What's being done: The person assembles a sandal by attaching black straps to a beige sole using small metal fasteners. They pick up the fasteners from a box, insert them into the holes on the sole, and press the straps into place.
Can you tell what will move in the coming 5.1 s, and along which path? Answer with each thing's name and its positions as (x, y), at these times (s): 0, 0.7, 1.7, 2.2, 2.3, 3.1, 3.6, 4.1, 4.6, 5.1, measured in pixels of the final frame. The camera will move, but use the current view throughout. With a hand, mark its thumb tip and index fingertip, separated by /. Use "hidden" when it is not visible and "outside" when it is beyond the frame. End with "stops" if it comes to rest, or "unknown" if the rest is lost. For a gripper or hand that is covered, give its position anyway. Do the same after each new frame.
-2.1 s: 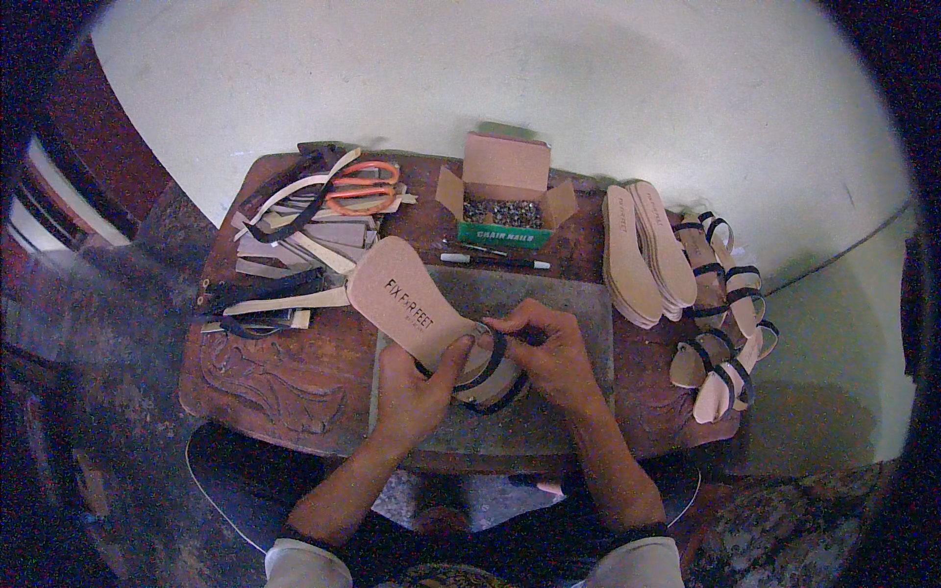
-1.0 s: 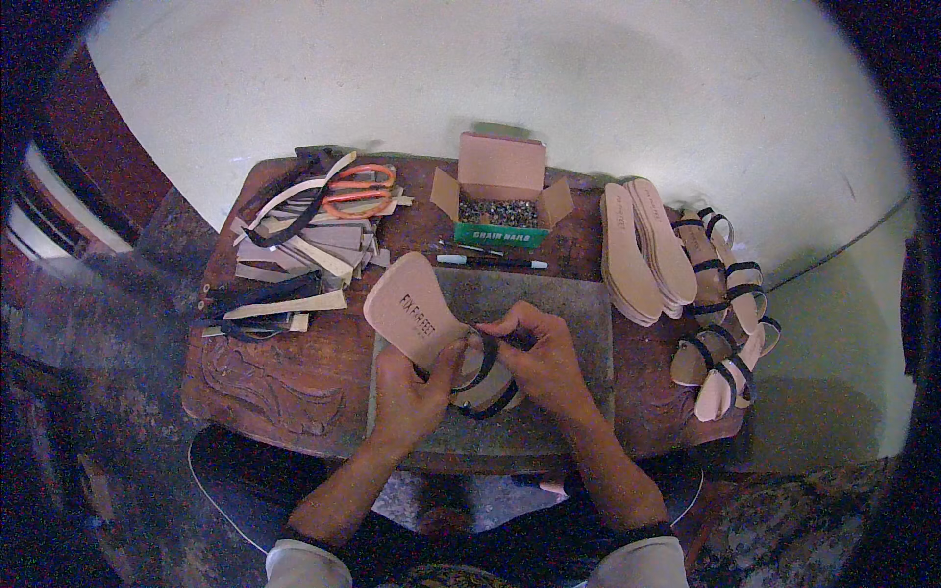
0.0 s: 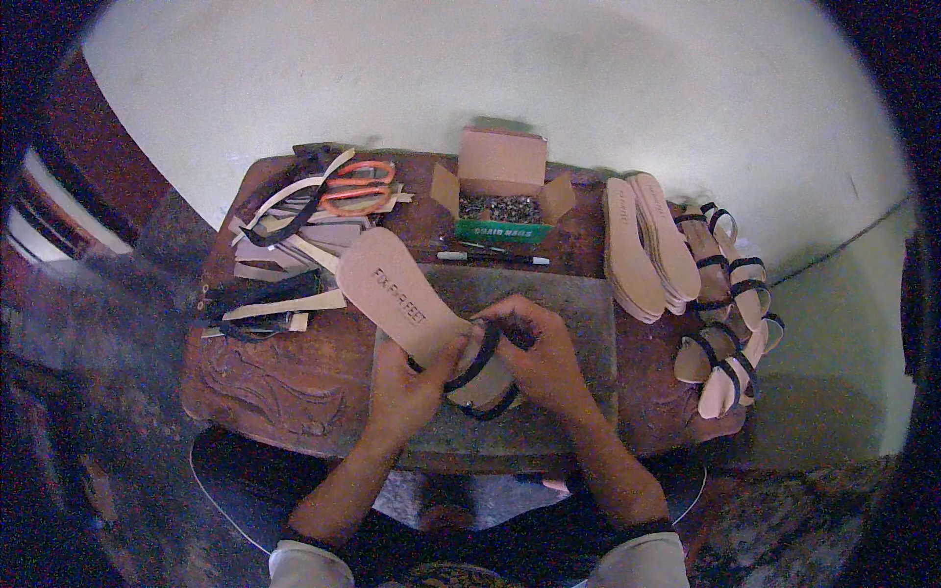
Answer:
beige sandal sole with black straps: (429, 326) (420, 325) (469, 348) (465, 339) (469, 339) (480, 344) (473, 371) (464, 371) stops
black strap with beige backing: (287, 304) (287, 304) (287, 304) (287, 304) (287, 304) (287, 304) (287, 304) (297, 305) (310, 296) (449, 298)
left hand: (460, 341)/(457, 329) (457, 334)/(454, 323) (421, 311)/(426, 312) (410, 304)/(419, 303) (412, 304)/(421, 303) (414, 323)/(415, 307) (439, 349)/(420, 330) (265, 322)/(260, 309) (271, 311)/(267, 295) (389, 363)/(388, 358)
right hand: (480, 335)/(482, 322) (487, 334)/(490, 311) (540, 340)/(520, 313) (517, 391)/(506, 305) (512, 387)/(509, 296) (543, 367)/(531, 299) (541, 347)/(525, 309) (370, 322)/(361, 294) (358, 297)/(351, 281) (525, 238)/(522, 217)

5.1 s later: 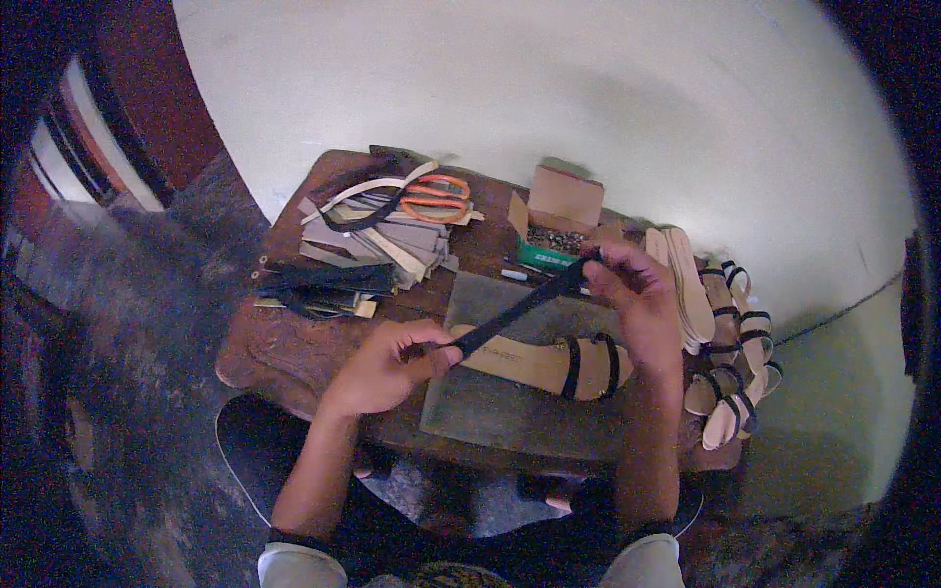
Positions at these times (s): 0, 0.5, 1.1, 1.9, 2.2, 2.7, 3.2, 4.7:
beige sandal sole with black straps: (538, 366) (546, 367) (549, 372) (538, 372) (535, 370) (536, 368) (550, 334) (549, 339)
black strap with beige backing: (520, 307) (583, 290) (556, 268) (517, 274) (520, 270) (506, 270) (483, 257) (493, 262)
left hand: (455, 358)/(451, 354) (469, 356)/(455, 325) (482, 364)/(473, 348) (486, 367)/(479, 347) (485, 364)/(483, 345) (480, 361)/(479, 354) (480, 342)/(477, 336) (490, 345)/(486, 339)
right hand: (592, 267)/(590, 250) (646, 283)/(649, 274) (609, 271)/(615, 259) (511, 315)/(505, 300) (508, 318)/(498, 305) (512, 314)/(506, 298) (572, 251)/(572, 248) (539, 240)/(541, 234)

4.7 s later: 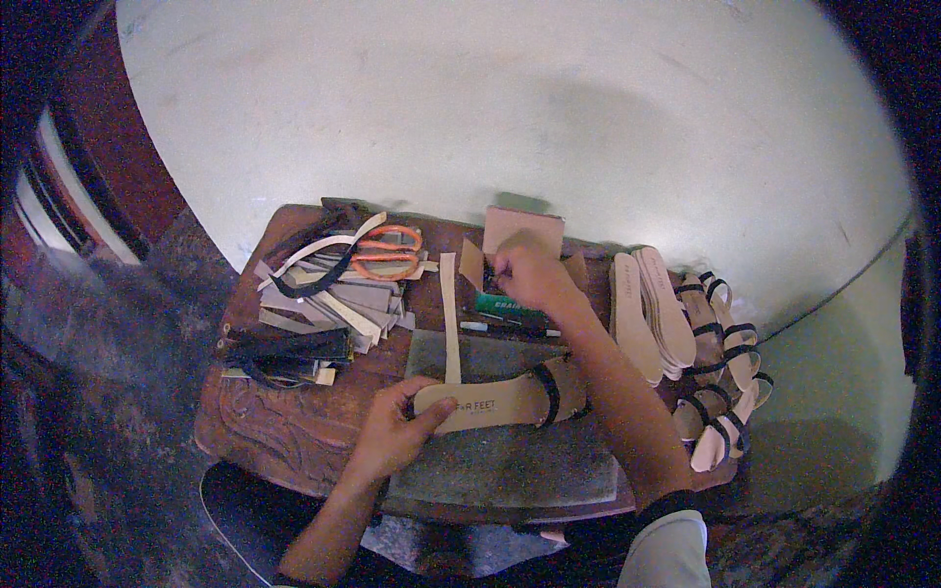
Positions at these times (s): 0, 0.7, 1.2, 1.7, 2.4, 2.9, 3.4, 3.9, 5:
beige sandal sole with black straps: (509, 401) (506, 400) (507, 400) (476, 415) stops
black strap with beige backing: (450, 318) (449, 317) (452, 316) (449, 315) (452, 313) (452, 311) (454, 311) (459, 311) (502, 360)
small metal fastener: hidden (504, 272) (490, 278) (458, 382) (454, 396) (452, 396) hidden hidden (445, 388)
left hand: (453, 404)/(450, 397) (454, 406)/(448, 395) (453, 405)/(449, 394) (451, 405)/(445, 384) stops
right hand: (502, 280)/(503, 273) (509, 274)/(507, 264) (500, 281)/(504, 279) (469, 391)/(467, 381) (465, 402)/(465, 388) (464, 401)/(465, 390) (463, 399)/(465, 381) (461, 400)/(466, 372) (458, 397)/(464, 384)

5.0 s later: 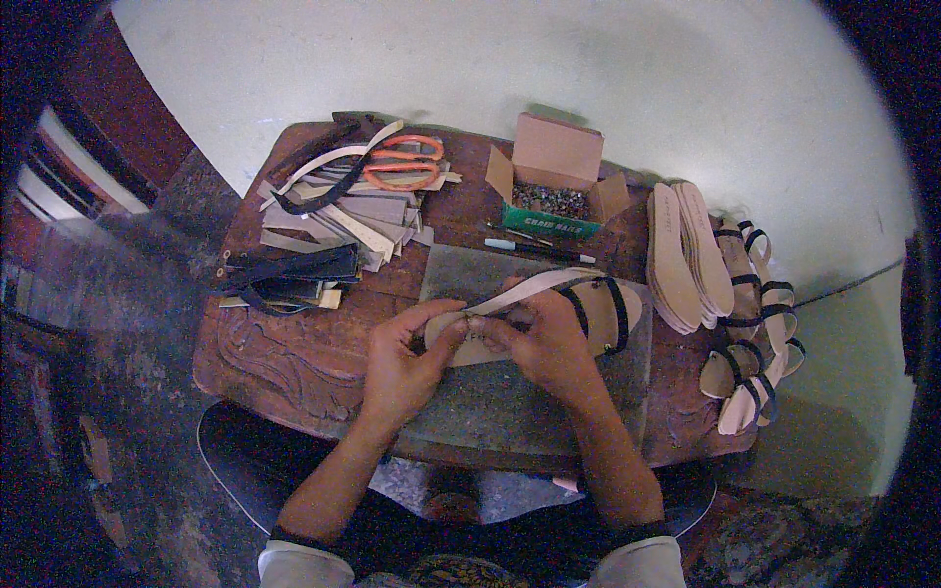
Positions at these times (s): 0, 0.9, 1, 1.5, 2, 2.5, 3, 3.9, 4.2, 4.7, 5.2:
beige sandal sole with black straps: (494, 350) (494, 353) (492, 353) (521, 325) (515, 338) (521, 281) (499, 262) (540, 292) (515, 261) (480, 259) (428, 315)
black strap with beige backing: (532, 285) (493, 227) (488, 227) (472, 232) (487, 227) (514, 344) (523, 352) (530, 379) (520, 376) (530, 395) (542, 397)
left hand: (462, 327)/(459, 309) (457, 319)/(454, 307) (458, 320)/(453, 310) (459, 317)/(453, 308) (458, 317)/(456, 300) (456, 323)/(449, 292) (484, 360)/(477, 304) (492, 392)/(493, 342) (493, 384)/(493, 336) (515, 393)/(499, 338) (496, 376)/(485, 345)
right hand: (480, 326)/(487, 310) (482, 311)/(481, 295) (481, 309)/(479, 295) (490, 315)/(486, 279) (501, 290)/(517, 240) (524, 371)/(518, 333) (559, 379)/(563, 348) (541, 397)/(548, 365) (548, 380)/(549, 350) (539, 378)/(556, 353) (541, 389)/(542, 364)

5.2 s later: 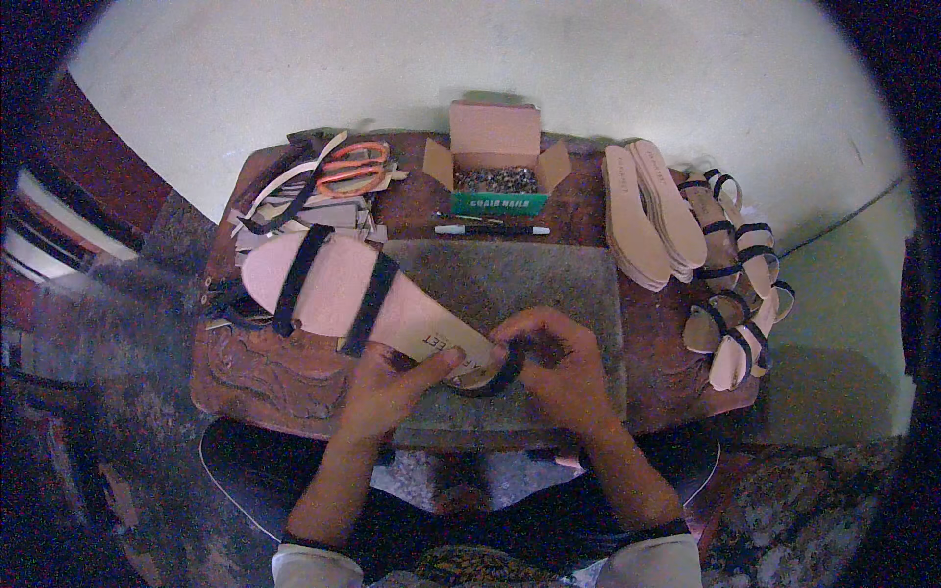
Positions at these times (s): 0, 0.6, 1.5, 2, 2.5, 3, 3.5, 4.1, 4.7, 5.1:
beige sandal sole with black straps: (385, 309) (396, 314) (391, 323) (390, 318) (374, 319) (365, 329) (376, 296) stops
black strap with beige backing: (507, 373) (509, 362) (505, 361) (502, 362) (486, 355) (483, 345) (478, 306) (473, 289) stops
left hand: (457, 357)/(446, 331) (470, 352)/(456, 327) (485, 358)/(476, 328) (477, 352)/(471, 331) (462, 341)/(456, 326) (457, 337)/(453, 321) (461, 306)/(447, 289) (458, 288)/(442, 268) stops
right hand: (505, 366)/(501, 340) (503, 341)/(514, 315) (497, 339)/(511, 321) (497, 341)/(512, 322) (504, 348)/(497, 316) (498, 350)/(499, 309) (531, 296)/(532, 272) (499, 171)/(500, 164) (492, 181)/(493, 170) (492, 181)/(490, 174)

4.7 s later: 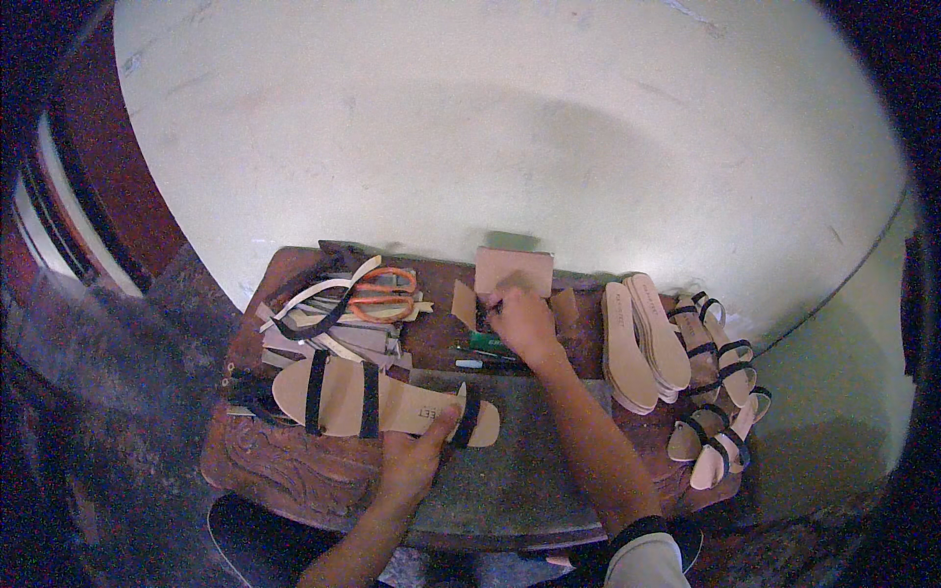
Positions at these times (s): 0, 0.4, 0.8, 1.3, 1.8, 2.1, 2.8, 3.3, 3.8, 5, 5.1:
beige sandal sole with black straps: (388, 404) (386, 403) (382, 401) (384, 397) (374, 397) (374, 401) (370, 406) (364, 406) (365, 408) (372, 415) (373, 416)
small metal fastener: hidden hidden (493, 301) (502, 295) (492, 379) (485, 392) hidden hidden hidden (461, 406) (461, 406)
right hand: (492, 319)/(494, 309) (492, 320)/(491, 312) (494, 303)/(505, 303) (502, 301)/(511, 302) (503, 383)/(505, 375) (484, 409)/(485, 395) (469, 413)/(470, 401) (470, 408)/(469, 402) (469, 410)/(468, 397) (478, 419)/(475, 412) (477, 420)/(476, 413)

